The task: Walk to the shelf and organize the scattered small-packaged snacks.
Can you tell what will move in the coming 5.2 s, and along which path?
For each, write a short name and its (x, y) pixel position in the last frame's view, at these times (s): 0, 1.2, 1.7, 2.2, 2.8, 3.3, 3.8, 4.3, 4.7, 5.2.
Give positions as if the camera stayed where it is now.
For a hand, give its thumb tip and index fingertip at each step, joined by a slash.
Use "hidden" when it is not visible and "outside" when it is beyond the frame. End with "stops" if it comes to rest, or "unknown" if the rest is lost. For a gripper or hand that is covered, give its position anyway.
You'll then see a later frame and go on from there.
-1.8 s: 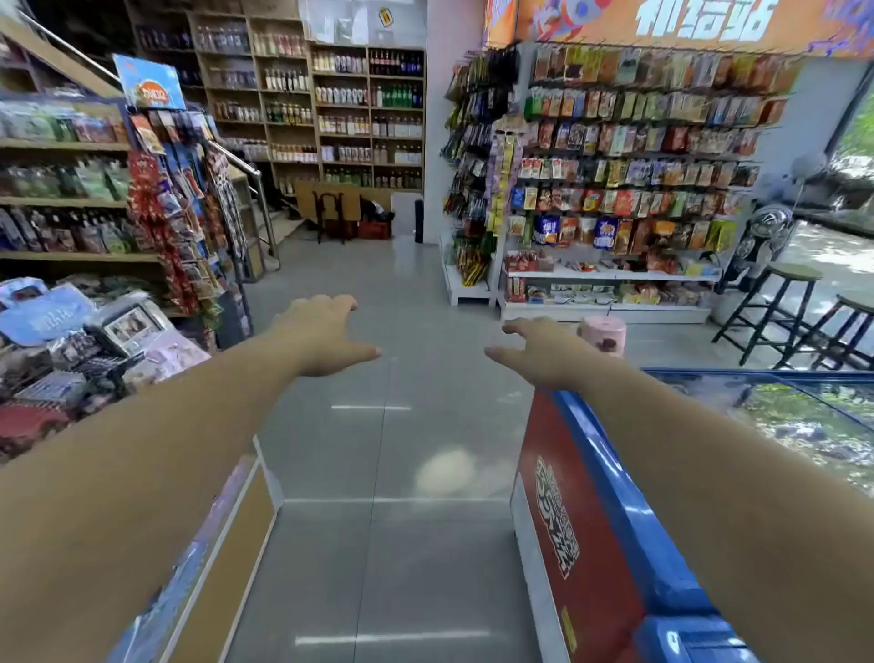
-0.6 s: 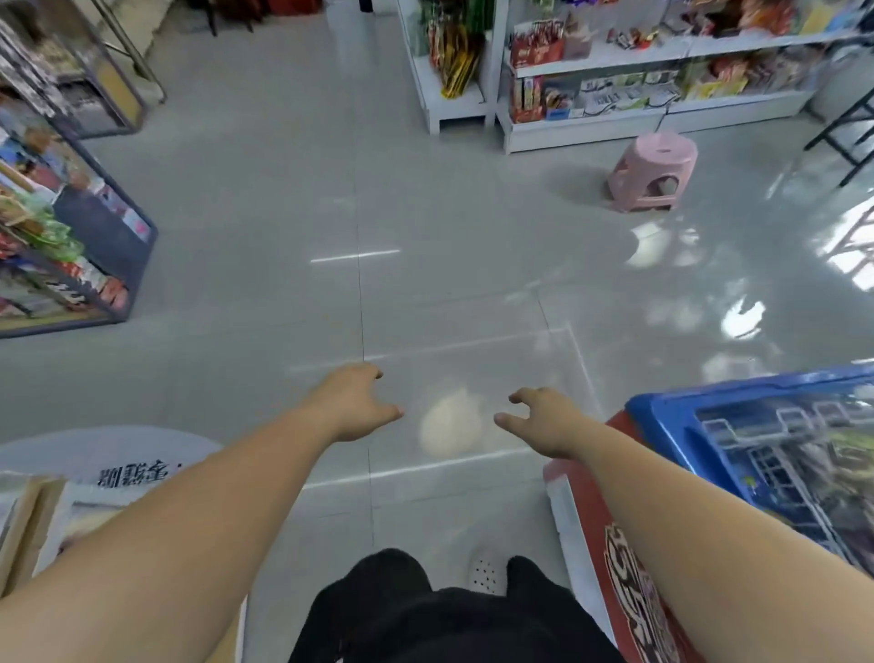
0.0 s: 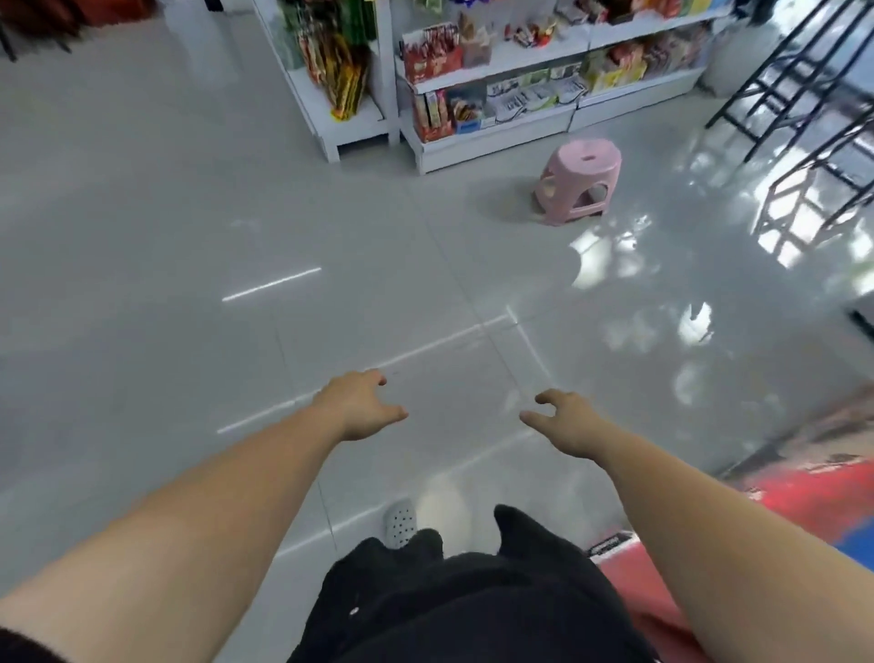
left hand: (407, 409)/(382, 381) (575, 92)/(556, 97) (610, 33)/(589, 40) outside/(592, 1) outside (545, 26)/(533, 26) (536, 43)/(527, 36) (536, 42)/(528, 36) (536, 41)/(530, 40) (528, 34)/(526, 35)
right hand: (519, 412)/(537, 399) (647, 111)/(654, 123) (671, 51)/(676, 64) outside/(663, 7) outside (565, 27)/(566, 23) (558, 42)/(559, 32) (564, 44)/(561, 41) (560, 48)/(560, 41) (564, 39)/(567, 39)

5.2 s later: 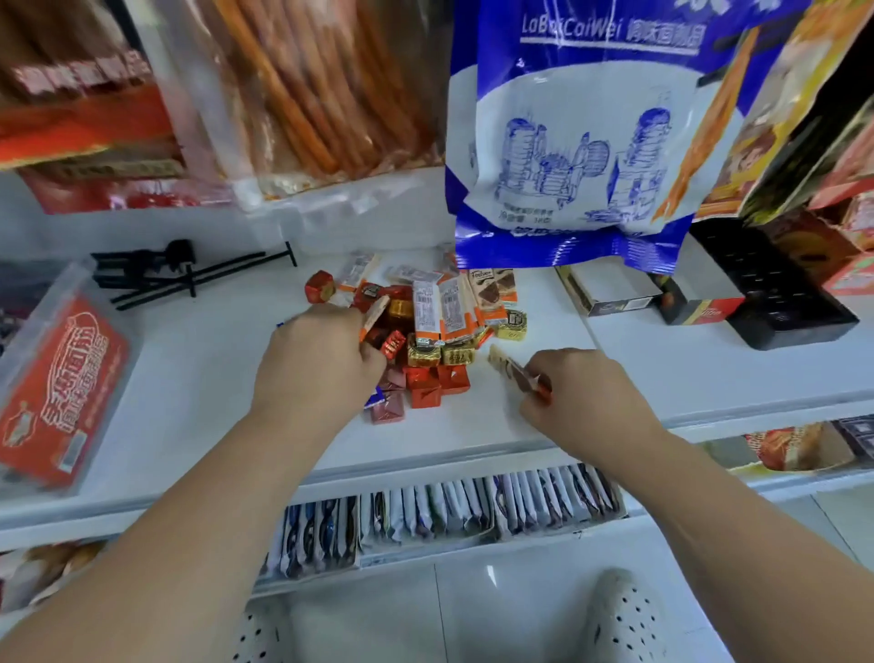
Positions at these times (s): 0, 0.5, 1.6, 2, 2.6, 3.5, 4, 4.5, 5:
orange and white chocolate bar: (519, 373) (576, 353) (599, 348) (601, 351) hidden hidden hidden hidden hidden
orange and white chocolate bar: (373, 317) (393, 302) (575, 384) stops
orange and white chocolate bar: (426, 312) (426, 312) (426, 312) (426, 312) (427, 305) (552, 340) (574, 357) (558, 336) (567, 346)
orange and white chocolate bar: (455, 308) (455, 308) (455, 308) (455, 308) (455, 308) (455, 308) (455, 308) (466, 293) (532, 289)
orange and white chocolate bar: (486, 294) (486, 294) (486, 294) (483, 280) (523, 292) (590, 330) (582, 332) hidden hidden
left hand: (357, 344)/(347, 349) (388, 307)/(384, 314) (536, 352)/(537, 332) (429, 319)/(400, 301) (453, 321)/(430, 309) (565, 364)/(555, 328) (480, 324)/(443, 320) (475, 309)/(450, 316) (517, 302)/(509, 327)
right hand: (530, 390)/(542, 391) (599, 359)/(599, 337) (597, 352)/(615, 340) (488, 281)/(502, 300) (539, 318)/(540, 322) (560, 336)/(550, 361) (578, 347)/(586, 345) (556, 340)/(558, 349) (558, 299)/(546, 316)

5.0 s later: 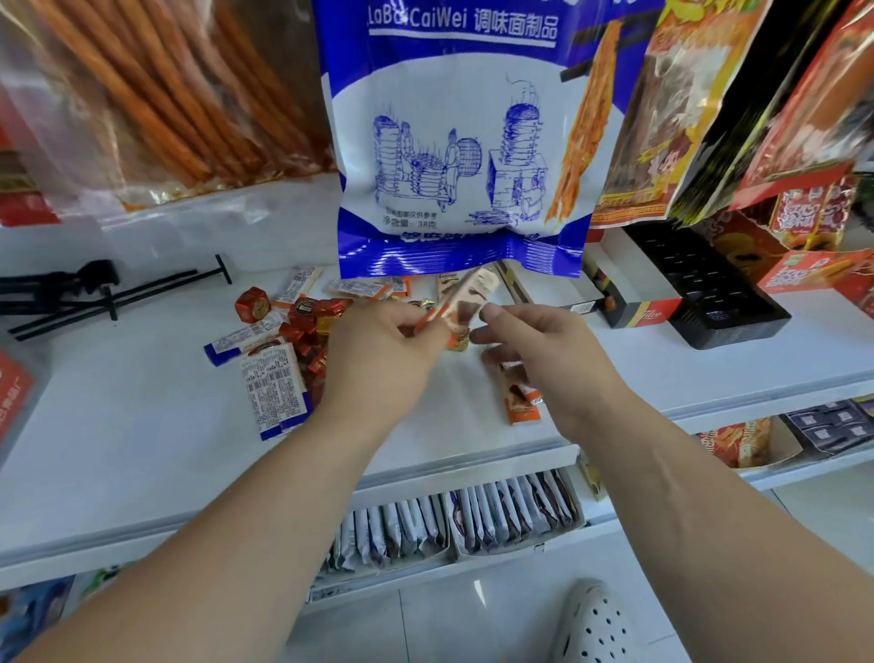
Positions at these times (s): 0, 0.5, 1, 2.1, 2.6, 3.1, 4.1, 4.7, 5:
orange and white chocolate bar: (459, 298) (548, 344) (537, 348) stops
blue and white snack bars: (276, 390) (276, 390) (276, 390) (265, 385) (218, 351) (390, 350) (490, 371) (446, 363) (446, 363)
bunch of red square candies: (313, 342) (313, 342) (313, 342) (313, 342) (313, 342) (313, 342) (313, 342) (297, 392) (280, 400)
bunch of gold wrapped chocolates: (433, 333) (433, 333) (433, 333) (333, 334) (309, 324) (325, 315) (325, 315) (314, 329) (281, 327)
left hand: (445, 312)/(440, 339) (540, 413)/(500, 361) (552, 406)/(509, 346) (293, 385)/(275, 384) (244, 347)/(226, 327) (390, 337)/(398, 336) (438, 335)/(429, 316) (312, 458)/(272, 318) (298, 462)/(271, 319)
right hand: (487, 307)/(478, 325) (554, 334)/(541, 341) (553, 315)/(554, 324) (336, 355)/(386, 302) (303, 332)/(349, 291) (406, 358)/(413, 336) (490, 345)/(499, 322) (332, 323)/(368, 287) (292, 324)/(320, 294)

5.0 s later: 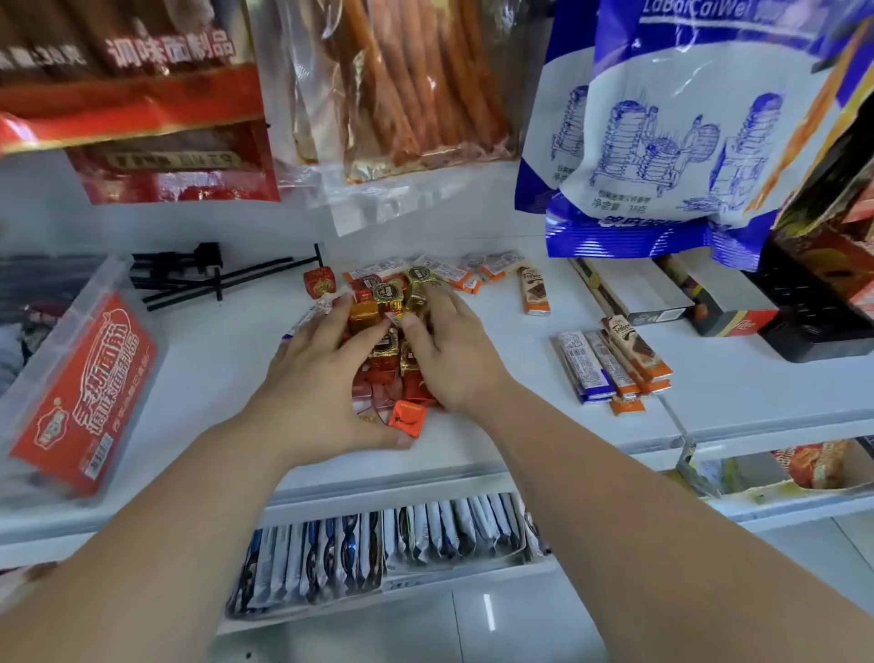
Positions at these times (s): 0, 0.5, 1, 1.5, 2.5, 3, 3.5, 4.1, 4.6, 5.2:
orange and white chocolate bar: (636, 347) (636, 347) (636, 347) (630, 342) (618, 331) (580, 311) (571, 307) hidden hidden hidden
blue and white snack bars: (583, 365) (583, 365) (583, 365) (588, 356) (596, 342) (573, 340) (557, 327) hidden hidden hidden
blue and white snack bar: (307, 320) (307, 320) (307, 320) (307, 320) (307, 320) (307, 320) (307, 320) (307, 321) (307, 322) (283, 299)
orange and white chocolate bar: (452, 275) (476, 294) (505, 316) (508, 327) (539, 327) (530, 327) (514, 311) hidden hidden hidden
bunch of red square candies: (389, 385) (429, 378) (402, 378) stops
bunch of gold wrapped chocolates: (396, 314) (420, 316) (410, 326) stops
left hand: (417, 445)/(386, 306) (450, 430)/(416, 296) (533, 428)/(497, 313) (557, 397)/(531, 328) (534, 343)/(537, 324) (581, 383)/(547, 329) (553, 358)/(540, 329) (389, 313)/(394, 292) (301, 343)/(299, 335) (276, 312)/(262, 285)
right hand: (405, 312)/(421, 286) (454, 304)/(453, 270) (505, 376)/(483, 339) (542, 344)/(537, 314) (594, 359)/(618, 306) (586, 340)/(596, 305) (568, 365)/(587, 305) (484, 330)/(490, 298) (382, 278)/(377, 265) (394, 268)/(399, 266)

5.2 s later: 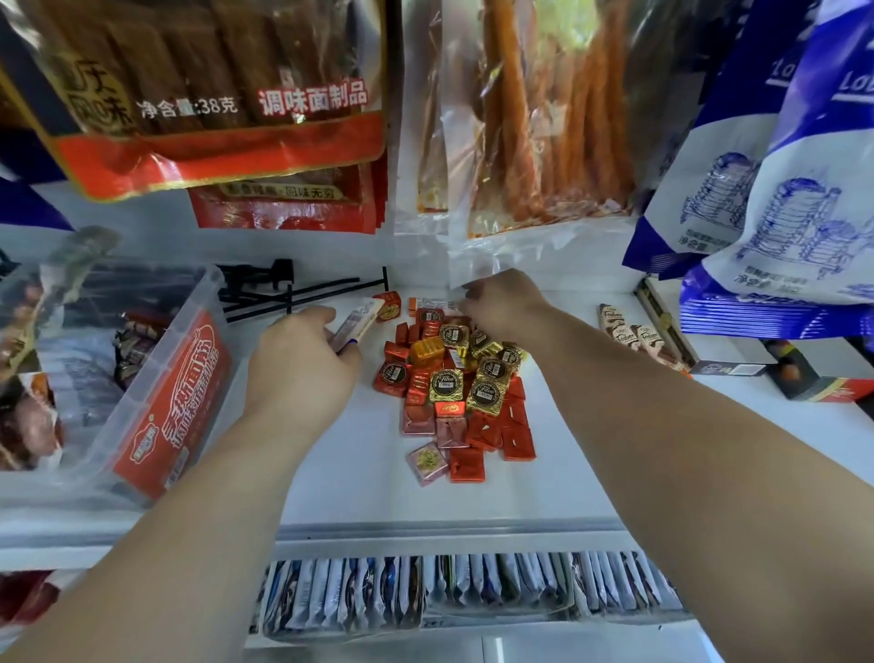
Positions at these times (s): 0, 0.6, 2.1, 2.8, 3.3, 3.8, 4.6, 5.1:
blue and white snack bar: (355, 325) (413, 312) hidden hidden hidden hidden hidden hidden
orange and white chocolate bar: (434, 305) (475, 295) (660, 354) stops
bunch of red square candies: (462, 421) (462, 421) (462, 421) (462, 421) (462, 421) (512, 427) (429, 416) (439, 414)
bunch of gold wrapped chocolates: (472, 369) (472, 369) (472, 369) (472, 369) (472, 369) (501, 365) (443, 366) (476, 362)
left hand: (348, 338)/(335, 308) (405, 325)/(410, 313) (611, 383)/(592, 370) (602, 375)/(582, 378) (649, 395)/(634, 356) (536, 437)/(493, 364) (386, 389)/(401, 357) (403, 352)/(428, 342)
right hand: (459, 298)/(463, 294) (484, 293)/(488, 299) (675, 384)/(665, 361) (671, 396)/(668, 361) (684, 391)/(667, 359) (533, 414)/(544, 354) (442, 402)/(448, 345) (474, 400)/(485, 351)

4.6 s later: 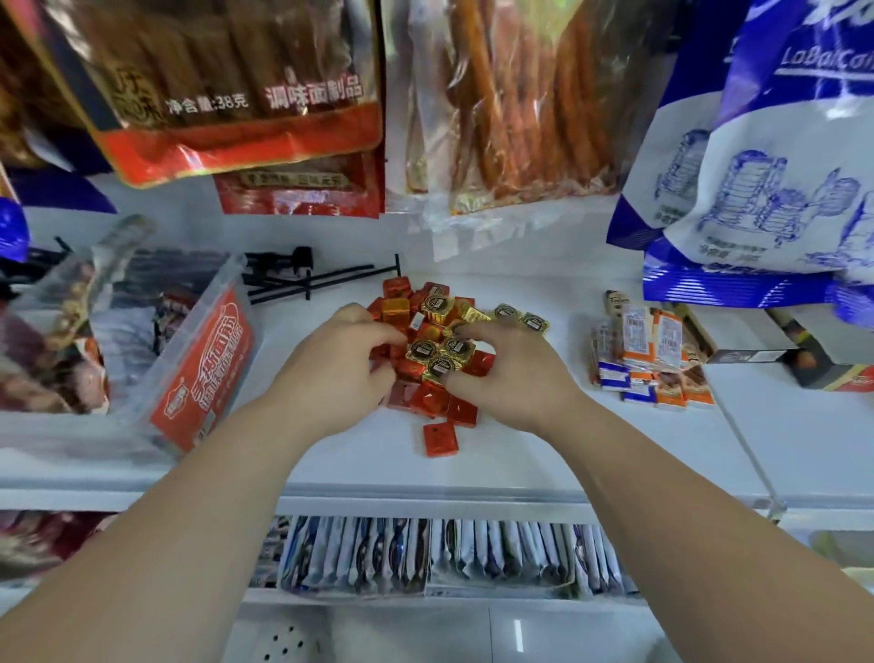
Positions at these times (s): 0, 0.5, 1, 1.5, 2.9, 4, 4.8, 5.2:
bunch of red square candies: (429, 390) (440, 390) (455, 393) (455, 393) (434, 395) (353, 346) (370, 342) (361, 339)
bunch of gold wrapped chocolates: (448, 346) (478, 342) (501, 337) (515, 337) (500, 325) (463, 331) (542, 365) (542, 367)
left hand: (392, 365)/(407, 336) (409, 332)/(434, 324) (424, 354)/(427, 326) (499, 349)/(483, 333) (445, 459)/(420, 353) (444, 370)/(449, 319) (474, 364)/(507, 326) (446, 340)/(462, 297)
right hand: (443, 378)/(452, 326) (474, 377)/(486, 331) (521, 383)/(524, 358) (526, 381)/(526, 359) (438, 460)/(473, 395) (468, 345)/(480, 292) (530, 404)/(548, 333) (555, 401)/(561, 344)

